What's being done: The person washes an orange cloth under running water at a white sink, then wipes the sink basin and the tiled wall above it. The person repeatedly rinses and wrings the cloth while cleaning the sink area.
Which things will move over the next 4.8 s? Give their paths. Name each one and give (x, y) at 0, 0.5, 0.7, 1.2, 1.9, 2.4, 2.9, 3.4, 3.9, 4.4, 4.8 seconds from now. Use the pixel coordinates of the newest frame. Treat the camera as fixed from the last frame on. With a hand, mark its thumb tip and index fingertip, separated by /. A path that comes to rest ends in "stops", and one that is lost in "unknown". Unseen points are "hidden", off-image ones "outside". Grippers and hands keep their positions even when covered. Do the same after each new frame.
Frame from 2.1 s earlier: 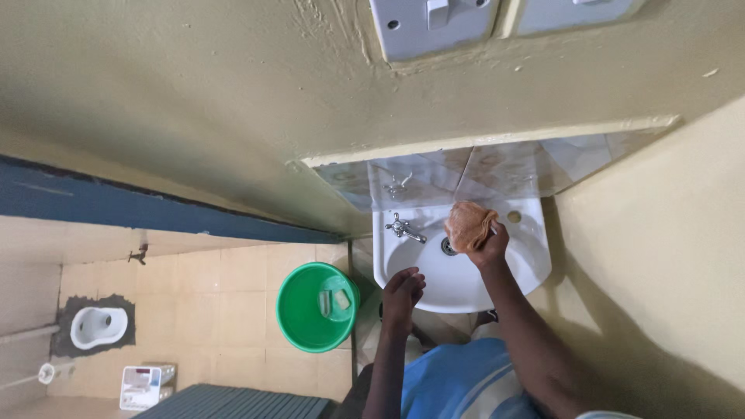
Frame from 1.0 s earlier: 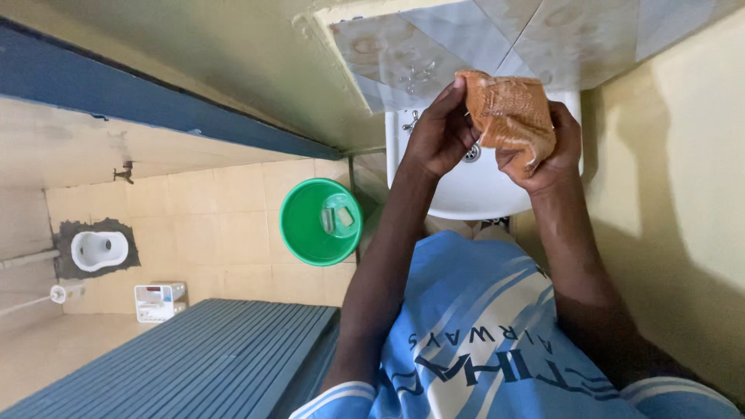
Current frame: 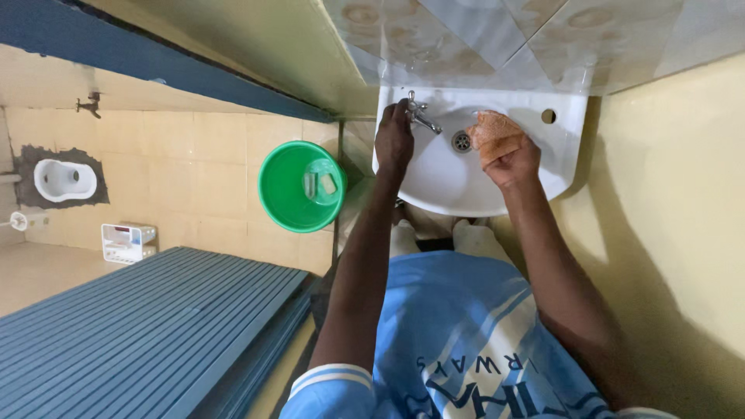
orange cloth: (495, 136) (464, 145) (460, 146) (457, 139) (462, 144) (457, 156) (467, 124) (480, 127) (480, 130) (480, 127) (455, 125)
left hand: (406, 116)/(403, 99) (432, 162)/(431, 161) (427, 164)/(428, 156) (433, 165)/(424, 148) (460, 152)/(458, 139) (447, 143)/(439, 135) (433, 144)/(422, 129) (451, 151)/(456, 139) (450, 155)/(455, 145) (461, 140)/(458, 137) (462, 132)/(454, 120)
right hand: (522, 115)/(493, 108) (495, 146)/(488, 144) (482, 163)/(499, 155) (466, 176)/(480, 149) (462, 162)/(479, 138) (470, 146)/(463, 137) (508, 128)/(507, 113) (458, 164)/(465, 147) (461, 161)/(460, 157) (471, 148)/(462, 145) (465, 142)/(451, 141)

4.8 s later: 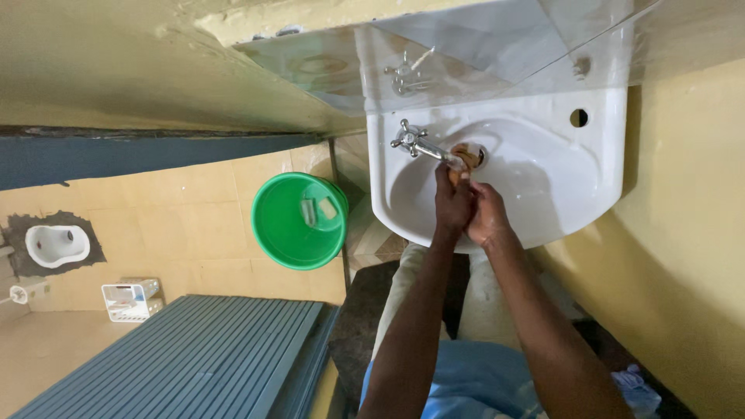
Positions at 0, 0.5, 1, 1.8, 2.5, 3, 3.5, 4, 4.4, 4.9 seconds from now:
orange cloth: (462, 166) (485, 196) (501, 161) (474, 183) (488, 166) (491, 163) (503, 164) (490, 163) (498, 163) (475, 160)
left hand: (473, 179)/(461, 163) (489, 195)/(485, 187) (442, 186)/(454, 160) (432, 193)/(440, 178) (454, 199)/(454, 169) (461, 192)/(462, 167) (447, 187)/(449, 175) (454, 191)/(449, 187) (461, 191)/(464, 185) (449, 165)/(452, 164)
right hand: (476, 182)/(459, 182) (489, 178)/(476, 183) (541, 164)/(557, 145) (487, 197)/(488, 184) (490, 210)/(502, 175) (488, 209)/(491, 188) (457, 167)/(456, 164) (475, 171)/(481, 157) (465, 163)/(472, 156) (467, 163)/(450, 170)

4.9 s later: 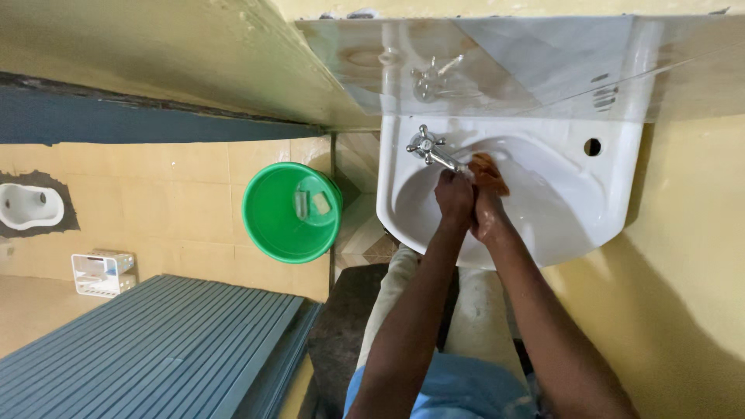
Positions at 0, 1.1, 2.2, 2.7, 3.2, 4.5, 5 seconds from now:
orange cloth: (487, 176) (481, 212) (494, 174) (487, 192) (476, 204) (499, 192) (495, 194)
left hand: (461, 177)/(463, 176) (466, 178)/(461, 189) (468, 216)/(466, 186) (479, 224)/(479, 207) (454, 194)/(452, 188) (465, 228)/(469, 224) (475, 233)/(471, 220)
right hand: (477, 177)/(460, 181) (485, 193)/(481, 197) (497, 210)/(496, 192) (493, 181)/(490, 176) (483, 206)/(481, 194) (477, 223)/(469, 201) (497, 222)/(491, 205)

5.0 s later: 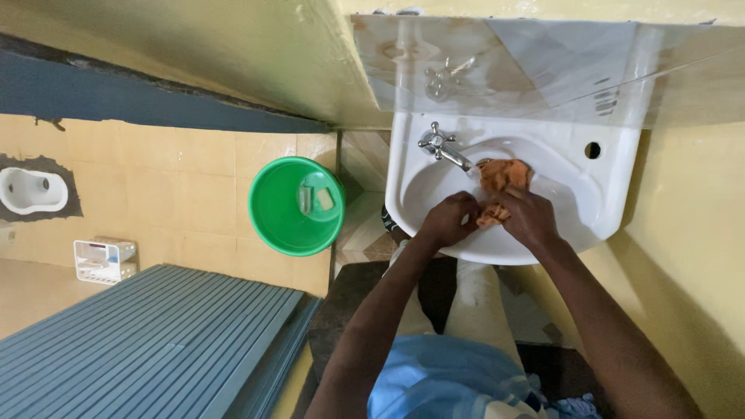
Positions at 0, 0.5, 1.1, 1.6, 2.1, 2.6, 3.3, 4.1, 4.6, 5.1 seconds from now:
orange cloth: (502, 185) (487, 187) (489, 170) (489, 170) (491, 169) (489, 170) (494, 174) (493, 175) (491, 180) (501, 209)
left hand: (482, 223)/(478, 209) (450, 208)/(451, 185) (477, 214)/(470, 184) (478, 213)/(471, 183) (479, 213)/(471, 182) (479, 212)/(470, 182) (475, 215)/(475, 185) (463, 203)/(461, 187) (470, 197)/(470, 187) (533, 237)/(521, 231)
right hand: (502, 213)/(497, 196) (504, 203)/(509, 189) (482, 218)/(482, 184) (482, 214)/(481, 183) (483, 213)/(481, 185) (481, 213)/(479, 184) (487, 212)/(490, 196) (486, 207)/(481, 191) (494, 202)/(486, 204) (498, 181)/(473, 186)

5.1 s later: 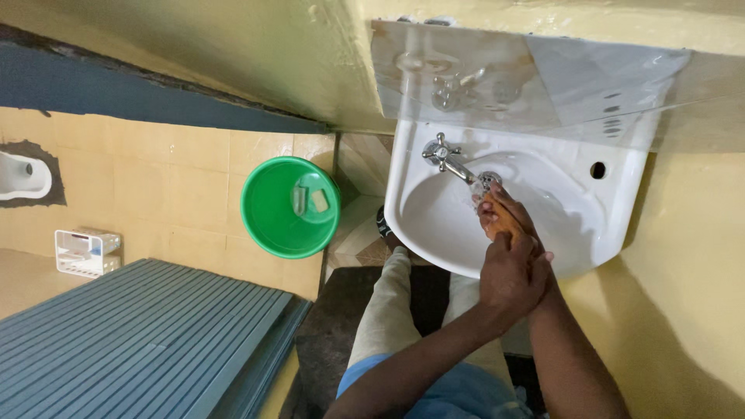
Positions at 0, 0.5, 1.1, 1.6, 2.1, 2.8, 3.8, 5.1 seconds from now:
orange cloth: (504, 220) (491, 204) (484, 185) (475, 200) (481, 218) (461, 211) (477, 202) (481, 235)
left hand: (537, 251)/(525, 244) (471, 192)/(466, 191) (471, 207)/(456, 182) (458, 220)/(445, 196) (463, 211)/(461, 212) (452, 228)/(442, 225) (456, 230)/(445, 230) (451, 227)/(460, 241)
right hand: (501, 191)/(476, 195) (515, 192)/(517, 194) (487, 198)/(479, 195) (485, 188)/(488, 178) (495, 208)/(478, 190) (477, 227)/(476, 218) (474, 203)/(469, 189) (497, 228)/(485, 221)

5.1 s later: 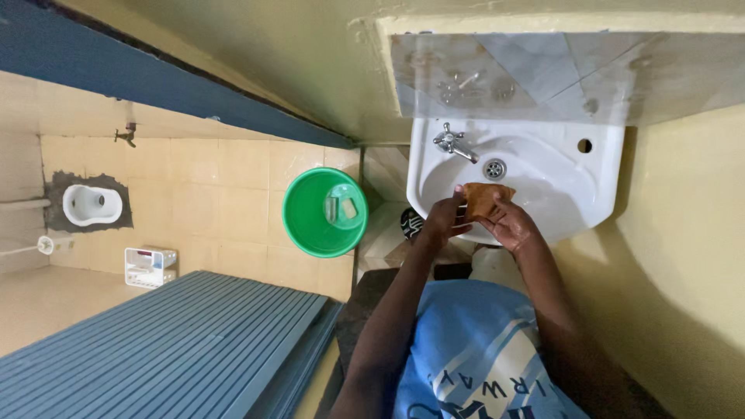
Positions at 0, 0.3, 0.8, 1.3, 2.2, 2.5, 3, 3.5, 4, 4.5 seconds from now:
orange cloth: (484, 201) (497, 205) (508, 200) (519, 198) (516, 179) (529, 178) (538, 172) (534, 174) hidden hidden
left hand: (458, 193)/(467, 207) (478, 204)/(472, 200) (501, 211)/(495, 198) (505, 200)/(498, 193) (514, 171)/(509, 162) (525, 162)/(527, 159) (527, 149)/(527, 141) (512, 215)/(537, 194) (532, 193)/(538, 179) (528, 192)/(522, 185)
right hand: (497, 194)/(487, 194) (503, 204)/(501, 205) (524, 191)/(530, 188) (530, 207)/(529, 197) (511, 209)/(534, 175) (503, 199)/(525, 168) (554, 164)/(532, 167) (523, 183)/(522, 187) (518, 214)/(530, 206) (535, 190)/(540, 173)

